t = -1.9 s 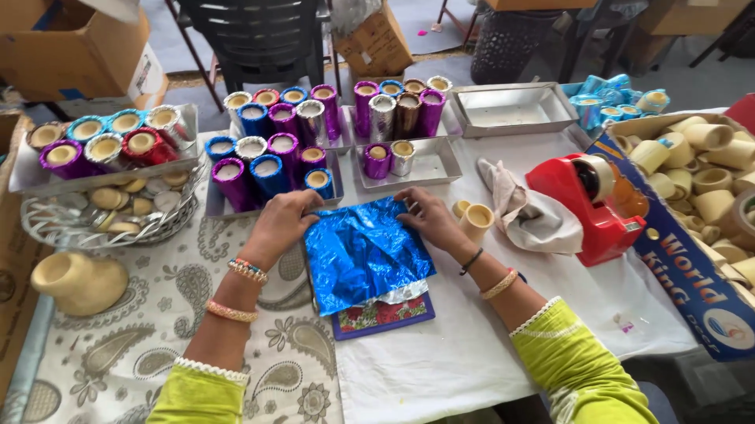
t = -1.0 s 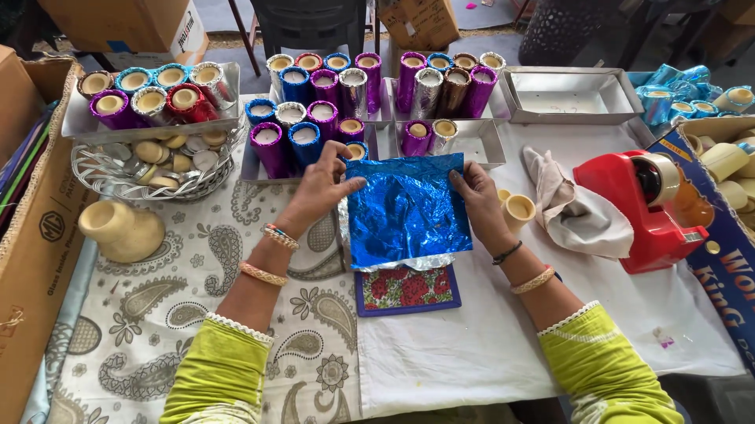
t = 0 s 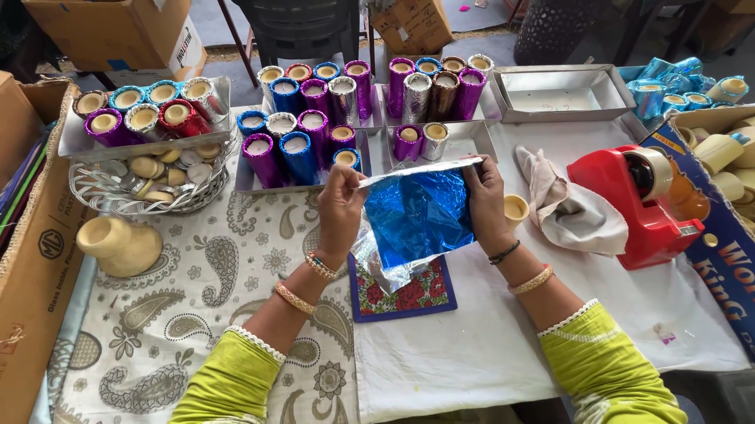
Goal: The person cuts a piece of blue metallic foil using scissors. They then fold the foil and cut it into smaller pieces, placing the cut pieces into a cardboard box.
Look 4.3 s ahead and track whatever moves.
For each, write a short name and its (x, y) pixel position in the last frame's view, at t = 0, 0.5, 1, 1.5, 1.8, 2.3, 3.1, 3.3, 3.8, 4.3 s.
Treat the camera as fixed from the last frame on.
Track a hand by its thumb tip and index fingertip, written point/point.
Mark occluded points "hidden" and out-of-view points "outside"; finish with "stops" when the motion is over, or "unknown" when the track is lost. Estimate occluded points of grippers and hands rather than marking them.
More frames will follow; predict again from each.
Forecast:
left hand: (372, 182)/(360, 181) (376, 187)/(379, 175) (375, 188)/(372, 167) (371, 184)/(368, 164) (371, 185)/(369, 167) (367, 179)/(366, 173) stops
right hand: (467, 162)/(462, 165) (469, 163)/(475, 162) (460, 167)/(454, 153) (456, 170)/(454, 152) (456, 170)/(454, 154) (458, 168)/(458, 164) (459, 173)/(449, 176) (461, 172)/(456, 167) (462, 169)/(468, 158) (458, 175)/(445, 170)

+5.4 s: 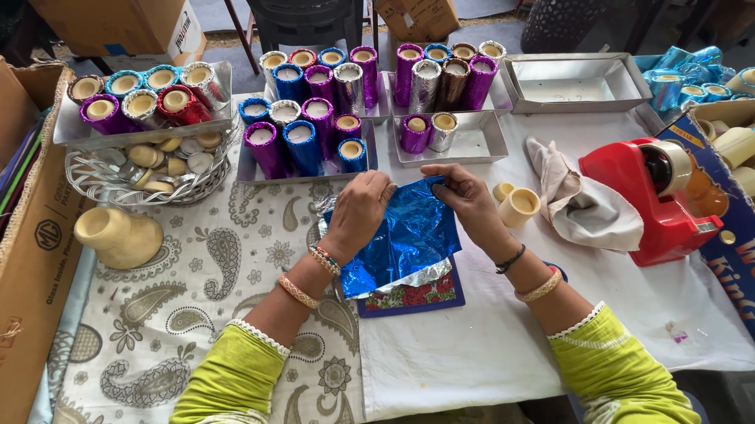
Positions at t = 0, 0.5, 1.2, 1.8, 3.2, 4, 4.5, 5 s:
blue metallic foil sheet: (401, 238) (402, 238) (404, 240) (401, 220) (397, 226) (401, 235) (416, 244) (416, 247)
left hand: (396, 185)/(386, 187) (401, 192)/(391, 191) (397, 194)/(389, 192) (347, 162)/(336, 164) (361, 189)/(361, 178) (389, 186)/(385, 179) (399, 213)/(392, 184) (399, 192)/(396, 188)
right hand: (433, 190)/(423, 170) (434, 186)/(436, 172) (430, 192)/(434, 188) (442, 183)/(437, 179) (433, 191)/(433, 176) (409, 201)/(411, 179) (420, 192)/(422, 185) (412, 202)/(412, 190)

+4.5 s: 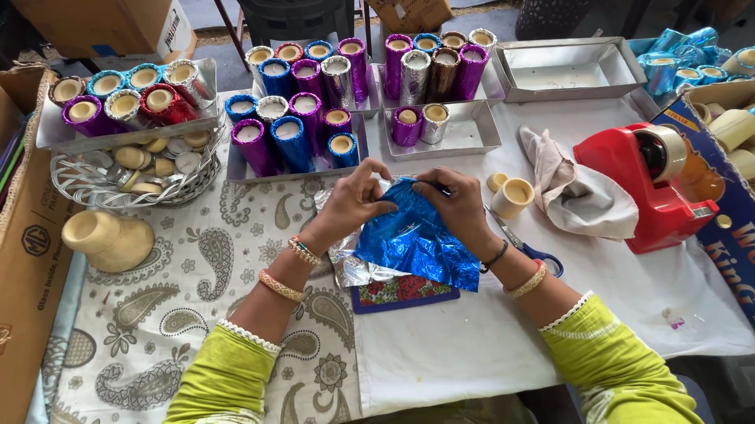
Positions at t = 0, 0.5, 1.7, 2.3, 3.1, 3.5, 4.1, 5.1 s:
blue metallic foil sheet: (413, 239) (413, 242) (403, 210) (402, 229) (400, 232) (399, 238) (402, 247) (401, 255)
blue-handled scissors: (527, 251) (527, 251) (527, 251) (527, 251) (527, 251) (506, 256) (499, 266) (467, 272)
left hand: (395, 208)/(388, 179) (395, 187)/(392, 183) (355, 168)/(353, 168) (400, 189)/(400, 166) (386, 189)/(385, 186) (387, 195)/(389, 190) (386, 205)/(399, 200) (407, 217)/(413, 212)
right hand: (416, 187)/(417, 179) (408, 197)/(408, 185) (443, 172)/(444, 156) (430, 191)/(427, 172) (454, 176)/(454, 162) (530, 276)/(534, 259) (522, 291)/(510, 247) (524, 290)/(497, 268)

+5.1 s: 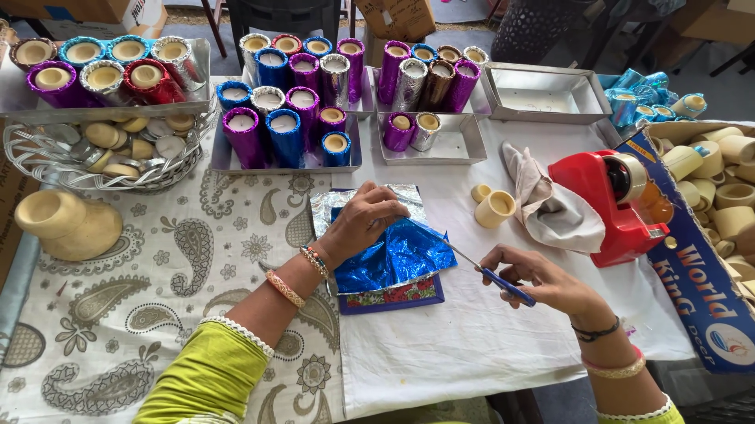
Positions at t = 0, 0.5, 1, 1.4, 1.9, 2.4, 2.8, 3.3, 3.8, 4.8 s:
blue metallic foil sheet: (393, 256) (395, 256) (396, 256) (400, 256) (396, 259) (398, 260) (399, 261) (397, 264) (396, 267) (403, 274)
blue-handled scissors: (485, 272) (478, 267) (475, 266) (473, 266) (470, 262) (469, 260) (468, 262) (462, 258) stops
left hand: (401, 218)/(408, 213) (406, 223)/(413, 218) (408, 224)/(415, 218) (410, 225)/(415, 220) (412, 227)/(418, 221) (414, 227)/(418, 222) (411, 231)/(411, 220) (412, 233)/(412, 223) (413, 233)/(413, 216) (416, 239)/(410, 228)
right hand: (514, 293)/(483, 272) (502, 288)/(476, 265) (492, 287)/(473, 264) (493, 290)/(472, 266) (483, 285)/(469, 263) (485, 282)/(468, 260) (485, 286)/(468, 263) (477, 285)/(465, 263) (475, 279)/(467, 260) (479, 277)/(466, 261)

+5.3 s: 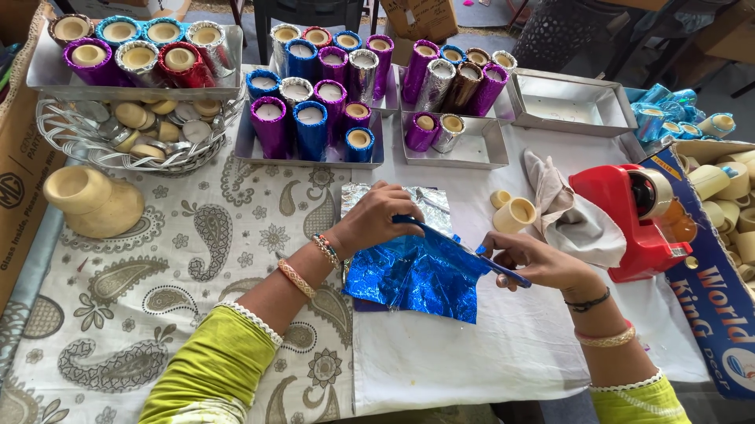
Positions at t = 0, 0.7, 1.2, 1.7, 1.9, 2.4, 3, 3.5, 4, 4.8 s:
blue metallic foil sheet: (416, 274) (420, 281) (422, 283) (426, 276) (433, 279) (431, 278) (431, 281) (433, 284) (434, 289) (439, 295)
blue-handled scissors: (484, 260) (479, 262) (471, 260) (479, 258) (480, 261) (480, 259) (477, 259) (472, 258) stops
left hand: (423, 237)/(419, 222) (426, 243)/(420, 232) (428, 246)/(423, 234) (421, 240)/(434, 212) (419, 240)/(433, 208) (419, 238)/(431, 209) (425, 240)/(427, 228) (425, 243)/(429, 227) (424, 243)/(429, 210) (427, 251)/(435, 218)
right hand: (494, 281)/(482, 262) (489, 290)/(475, 261) (482, 287)/(474, 262) (492, 284)/(478, 258) (496, 286)/(475, 260) (495, 281)/(479, 260) (492, 285)/(475, 261) (485, 284)/(472, 261) stops

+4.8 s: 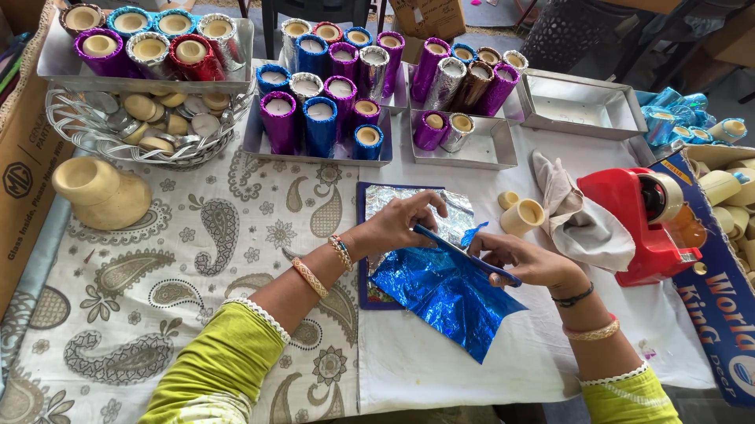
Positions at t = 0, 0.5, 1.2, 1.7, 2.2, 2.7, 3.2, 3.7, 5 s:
blue metallic foil sheet: (446, 293) (454, 295) (447, 240) (427, 232) (414, 234) (399, 223) (397, 221) (398, 221) (411, 226)
blue-handled scissors: (474, 259) (479, 251) (524, 278) hidden hidden hidden hidden hidden hidden
thin blue foil strip: (472, 234) hidden hidden (409, 149) (358, 185) outside outside outside hidden
left hand: (434, 249)/(443, 216) (437, 250)/(447, 212) (419, 210)/(405, 200) (404, 178)/(375, 188) (358, 170)/(354, 154) outside outside outside outside
right hand: (488, 283)/(473, 261) (493, 279)/(478, 254) (519, 256)/(521, 245) (416, 229)/(418, 209) (418, 229)/(421, 215) (417, 219)/(415, 206) (414, 217)/(412, 203) (416, 217)/(414, 203) (426, 222)/(428, 210)

